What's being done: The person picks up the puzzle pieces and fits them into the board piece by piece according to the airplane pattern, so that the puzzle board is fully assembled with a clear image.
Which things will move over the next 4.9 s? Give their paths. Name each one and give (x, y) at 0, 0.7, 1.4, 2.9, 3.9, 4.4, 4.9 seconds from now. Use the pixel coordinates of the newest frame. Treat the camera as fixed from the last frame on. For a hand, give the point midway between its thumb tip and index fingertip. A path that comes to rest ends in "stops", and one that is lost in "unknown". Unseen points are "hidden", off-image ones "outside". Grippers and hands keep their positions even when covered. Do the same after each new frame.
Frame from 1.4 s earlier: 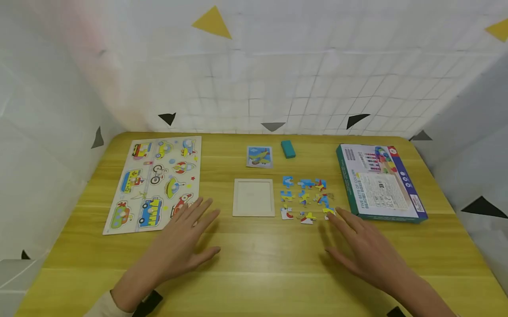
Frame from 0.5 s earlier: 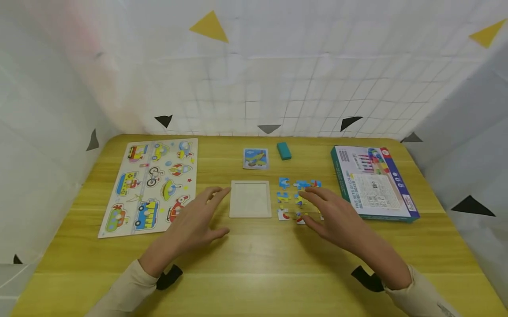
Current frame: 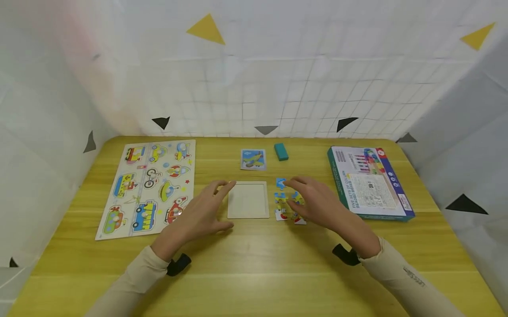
blue sky corner puzzle piece: (281, 183) (281, 183) (281, 181) (268, 182) (250, 188) (243, 189) (238, 190)
right hand: (290, 193) (283, 185) (281, 184) (271, 185) (253, 192) (246, 193) (241, 192)

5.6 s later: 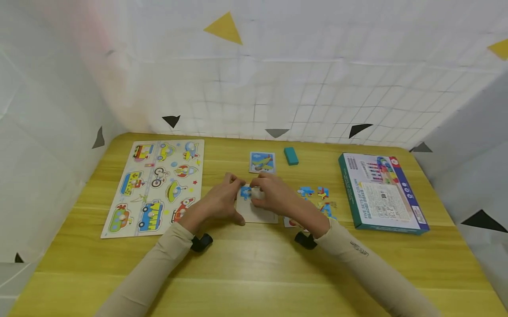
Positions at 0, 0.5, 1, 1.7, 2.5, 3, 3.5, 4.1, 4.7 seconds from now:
blue sky edge puzzle piece: (306, 191) (306, 191) (306, 191) (306, 191) (305, 189) (301, 186) (293, 185) (278, 187) (268, 191)
right hand: (256, 194) (274, 191) (292, 189) (305, 188) (304, 192) (301, 189) (292, 187) (278, 190) (269, 194)

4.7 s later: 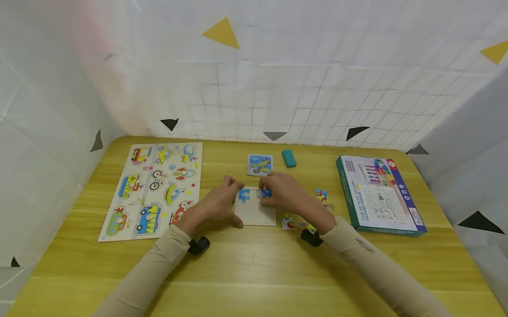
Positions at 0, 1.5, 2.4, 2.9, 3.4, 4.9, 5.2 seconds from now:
blue sky edge puzzle piece: (266, 193) (253, 193) stops
right hand: (267, 196) (253, 196) (263, 195) (284, 191) (300, 191) (319, 194) (319, 194)

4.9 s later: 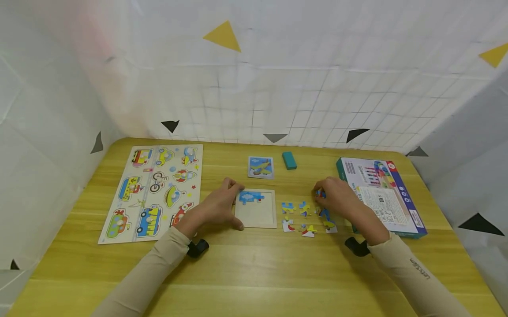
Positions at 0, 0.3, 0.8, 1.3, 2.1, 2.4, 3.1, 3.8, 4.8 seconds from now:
blue, red and yellow corner puzzle piece: (321, 194) (320, 193) (315, 191) (303, 188) (287, 192) (283, 193) (274, 196) (268, 197) (266, 199)
right hand: (320, 196) (320, 195) (314, 192) (303, 190) (286, 195) (283, 195) (274, 197) stops

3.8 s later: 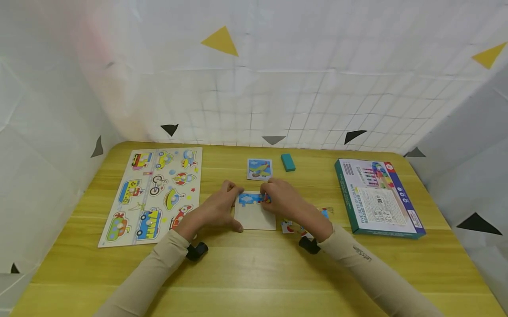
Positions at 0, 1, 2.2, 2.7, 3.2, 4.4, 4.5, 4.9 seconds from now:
blue and yellow edge puzzle piece: hidden hidden (285, 208) (284, 207) (283, 207) (271, 203) (270, 203) (264, 205)
right hand: (267, 200) (270, 199) (285, 211) (286, 211) (286, 210) (272, 207) (271, 207) (266, 208)

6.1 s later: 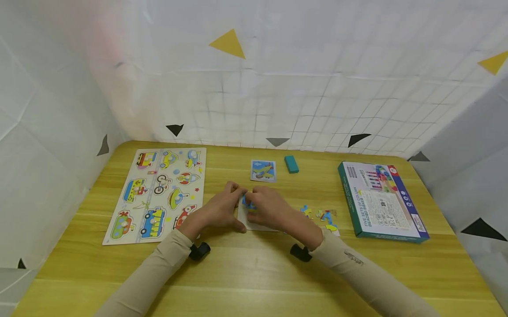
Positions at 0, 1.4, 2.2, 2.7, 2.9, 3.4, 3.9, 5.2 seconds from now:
right hand: (253, 211) (249, 212) (248, 213) (248, 211) (248, 210) (251, 212) (256, 207) (294, 210)

